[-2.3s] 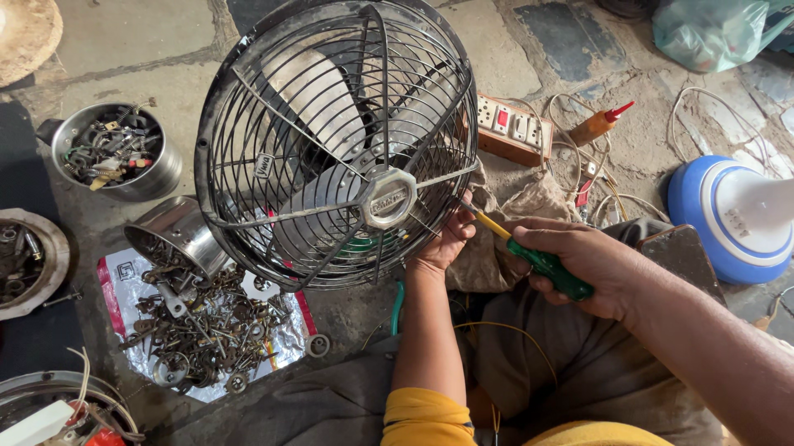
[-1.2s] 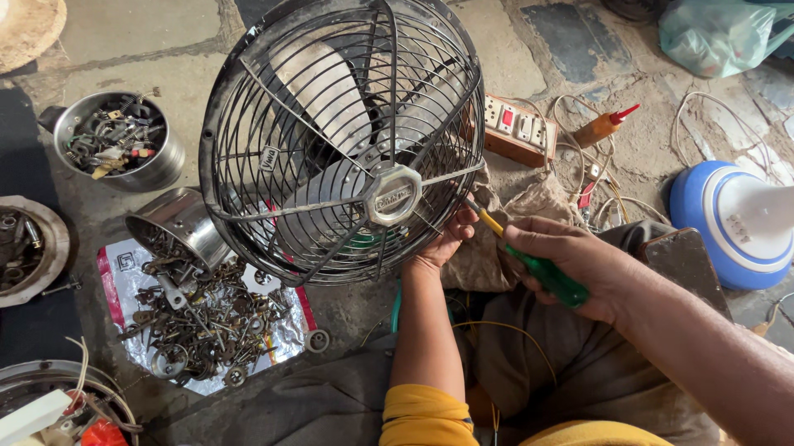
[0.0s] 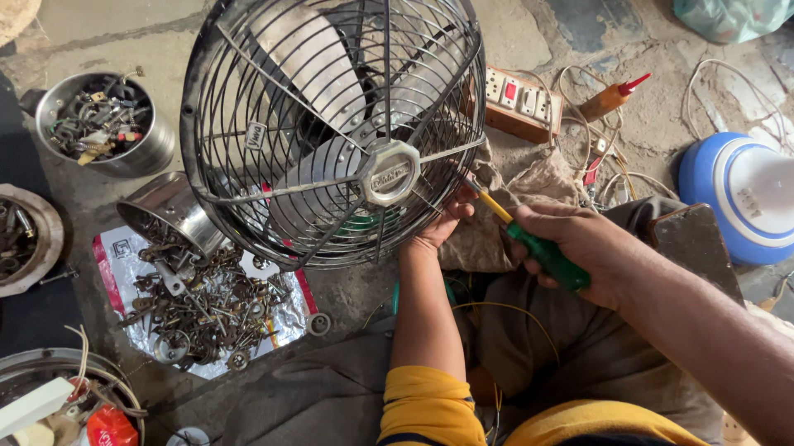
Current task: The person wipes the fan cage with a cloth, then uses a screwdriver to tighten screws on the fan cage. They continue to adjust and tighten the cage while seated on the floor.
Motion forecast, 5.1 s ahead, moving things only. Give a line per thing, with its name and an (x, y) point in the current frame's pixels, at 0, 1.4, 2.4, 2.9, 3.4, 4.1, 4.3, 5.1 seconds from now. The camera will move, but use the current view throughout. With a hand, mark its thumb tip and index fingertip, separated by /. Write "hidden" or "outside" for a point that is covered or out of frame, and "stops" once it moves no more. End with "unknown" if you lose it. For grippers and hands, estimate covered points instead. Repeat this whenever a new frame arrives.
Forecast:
green-handled screwdriver with yellow shaft: (525, 235) (526, 232) (531, 229) (531, 230) (531, 228) (530, 229) (528, 226) (481, 63)
left hand: (441, 185)/(456, 165) (432, 179)/(457, 164) (422, 173)/(452, 161) (429, 172)/(456, 161) (432, 173)/(457, 162) (447, 171)/(463, 164) (445, 170)/(462, 160) (289, 234)/(246, 229)
right hand: (521, 208)/(514, 226) (522, 207)/(511, 221) (525, 201)/(517, 225) (523, 202)/(515, 223) (525, 205)/(520, 225) (523, 206)/(520, 226) (526, 206)/(519, 222) (446, 57)/(440, 63)

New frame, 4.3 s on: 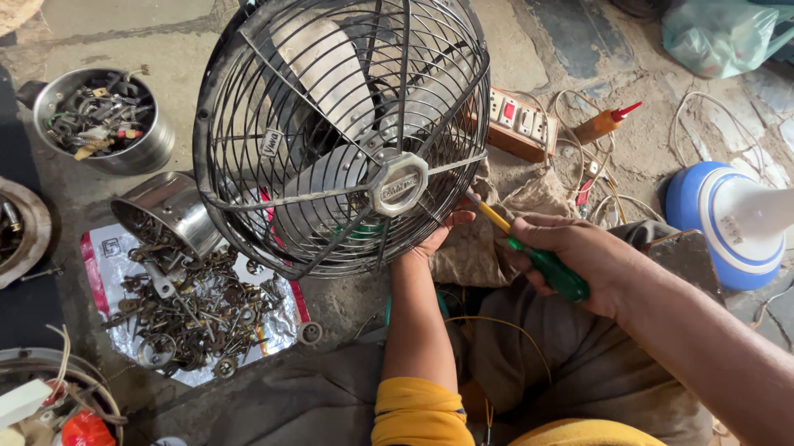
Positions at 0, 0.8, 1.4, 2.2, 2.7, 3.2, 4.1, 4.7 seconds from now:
metal cage fan: (342, 134) (343, 134) (333, 135) (297, 128) (309, 128) (362, 142) stops
green-handled screwdriver with yellow shaft: (524, 243) (488, 83) (480, 92) (428, 313) (449, 269) stops
left hand: (441, 184)/(458, 175) (283, 240)/(239, 233) (242, 192)/(187, 184) (209, 200)/(94, 179) (176, 234)/(87, 197) (302, 262)/(265, 247) (401, 265)/(395, 265) (198, 246)/(208, 231)
right hand: (520, 223)/(513, 239) (447, 74)/(441, 79) (428, 75)/(418, 80) (382, 322)/(382, 311) (449, 196)/(454, 178) (453, 181)/(453, 182) (407, 254)/(398, 251) (445, 123)/(438, 102)

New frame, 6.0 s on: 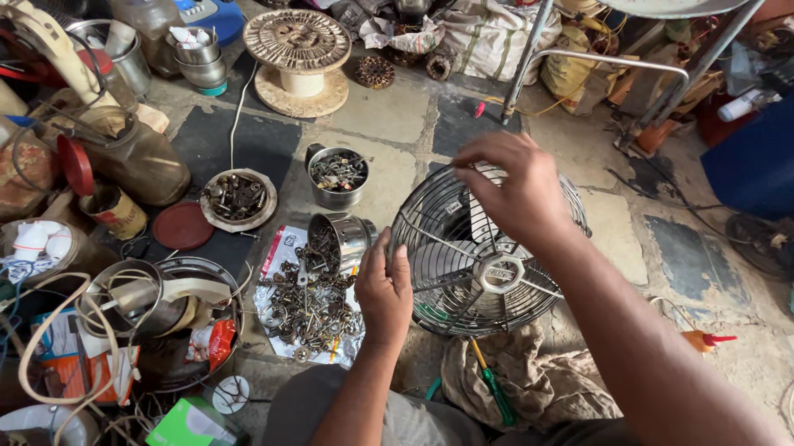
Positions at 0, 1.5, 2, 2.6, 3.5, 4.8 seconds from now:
metal cage fan: (486, 250) (482, 253) (503, 227) (513, 277) (504, 274) (500, 272)
left hand: (401, 248)/(387, 231) (392, 242)/(393, 247) (463, 300)/(458, 284) (394, 241)/(396, 229) (433, 200)/(436, 207) (422, 214)/(430, 212)
right hand: (465, 176)/(463, 166) (442, 175)/(435, 168) (454, 191)/(448, 187) (458, 221)/(453, 198) (440, 215)/(455, 193) (431, 214)/(447, 190)

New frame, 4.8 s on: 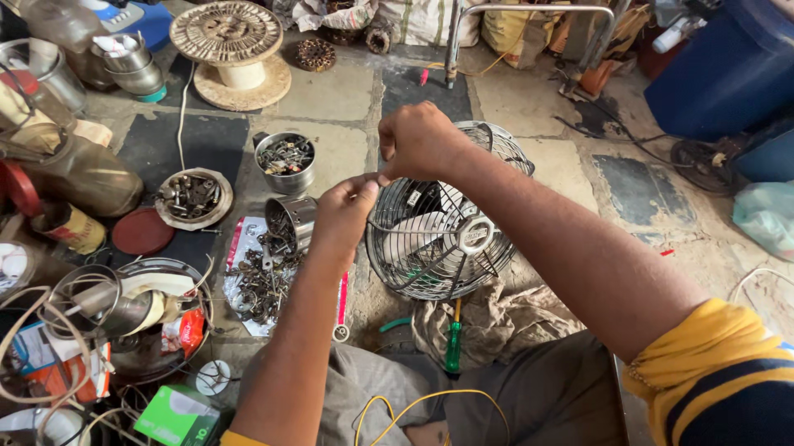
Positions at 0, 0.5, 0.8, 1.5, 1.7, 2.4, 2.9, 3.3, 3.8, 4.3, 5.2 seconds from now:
metal cage fan: (444, 223) (445, 205) (453, 210) (462, 211) (464, 212) (469, 211) stops
green-handled screwdriver with yellow shaft: (454, 332) (454, 332) (456, 327) (486, 256) (458, 231) (464, 230) (460, 222) (456, 214) (454, 207) (453, 202) (461, 201)
left hand: (375, 184)/(383, 182) (373, 178)/(373, 173) (375, 182)/(373, 176) (392, 184)/(392, 174) (400, 184)/(402, 174) (405, 185)/(414, 175) (417, 182)/(423, 177) stops
right hand: (381, 183)/(393, 158) (433, 205)/(448, 189) (433, 340)/(438, 319) (503, 284)/(507, 254) (476, 247)/(477, 219) (481, 244)/(487, 217) (484, 230)/(503, 231) (460, 223)/(487, 210) (473, 225)/(505, 221) (480, 215)/(515, 211) (471, 219)/(505, 205)

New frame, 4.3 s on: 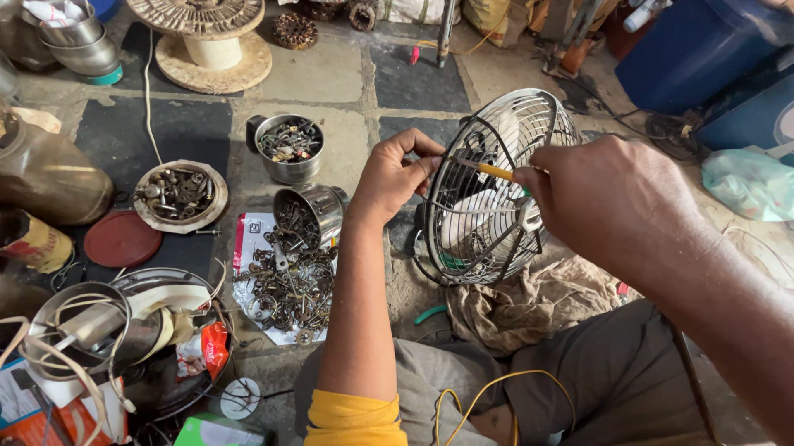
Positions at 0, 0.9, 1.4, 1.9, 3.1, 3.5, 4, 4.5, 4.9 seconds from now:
metal cage fan: (494, 188) (494, 188) (492, 189) (492, 189) (492, 188) (494, 187) (494, 186) (491, 191) (462, 203)
green-handled screwdriver with yellow shaft: (514, 178) (529, 176) (511, 176) (526, 182) (509, 169) (507, 170) (510, 163) (541, 182) (557, 255)
left hand: (442, 159)/(442, 157) (441, 160)/(440, 158) (440, 160)/(440, 158) (439, 161)/(441, 157) (442, 154)/(443, 150) (441, 154)/(443, 151) (436, 151)/(438, 148) (429, 162)/(432, 160) (415, 175)/(396, 162)
right hand: (525, 193)/(559, 186) (519, 197)/(551, 181) (515, 193)/(540, 182) (506, 198)/(527, 179) (528, 183)/(528, 169) (534, 187)/(531, 176) (533, 178)/(523, 170) (514, 169)/(516, 178) (546, 203)/(541, 220)

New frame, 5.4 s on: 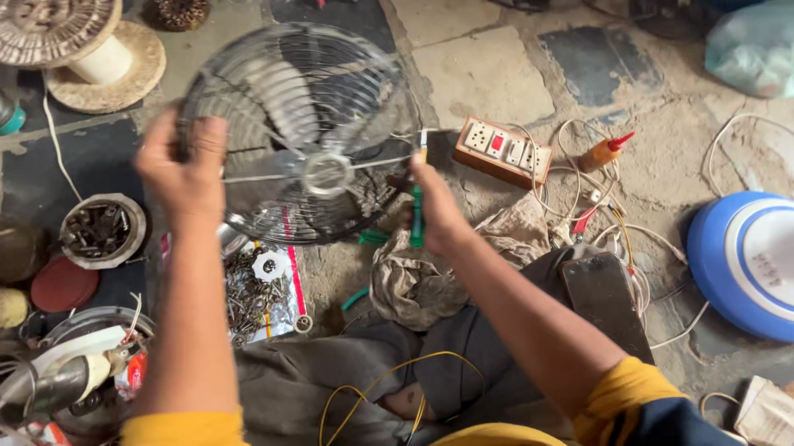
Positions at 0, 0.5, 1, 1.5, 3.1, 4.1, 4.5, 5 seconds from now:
metal cage fan: (300, 136) (270, 150) (286, 148) stops
green-handled screwdriver with yellow shaft: (418, 192) (433, 232) (436, 340) (526, 168) hidden (668, 208) (531, 224) (508, 222)
dirty beige cloth: (447, 266) (447, 266) (469, 264) (469, 272) (635, 87) (641, 265) (615, 204) hidden
wooden socket board: (502, 152) (502, 152) (502, 152) (495, 157) (517, 137) stops
left hand: (219, 122)/(202, 115) (164, 132)/(153, 125) (394, 267)/(399, 257) (420, 263)/(420, 255) (490, 104)/(484, 109) (468, 231)/(462, 232) (390, 273)/(395, 275) (267, 239)/(268, 233)
right hand: (420, 155)/(408, 173) (426, 250)/(436, 231) (462, 346)/(461, 341) (513, 203)/(531, 147) (619, 69)/(611, 36) (635, 205)/(635, 193) (512, 237)/(507, 228) (498, 227)/(491, 217)

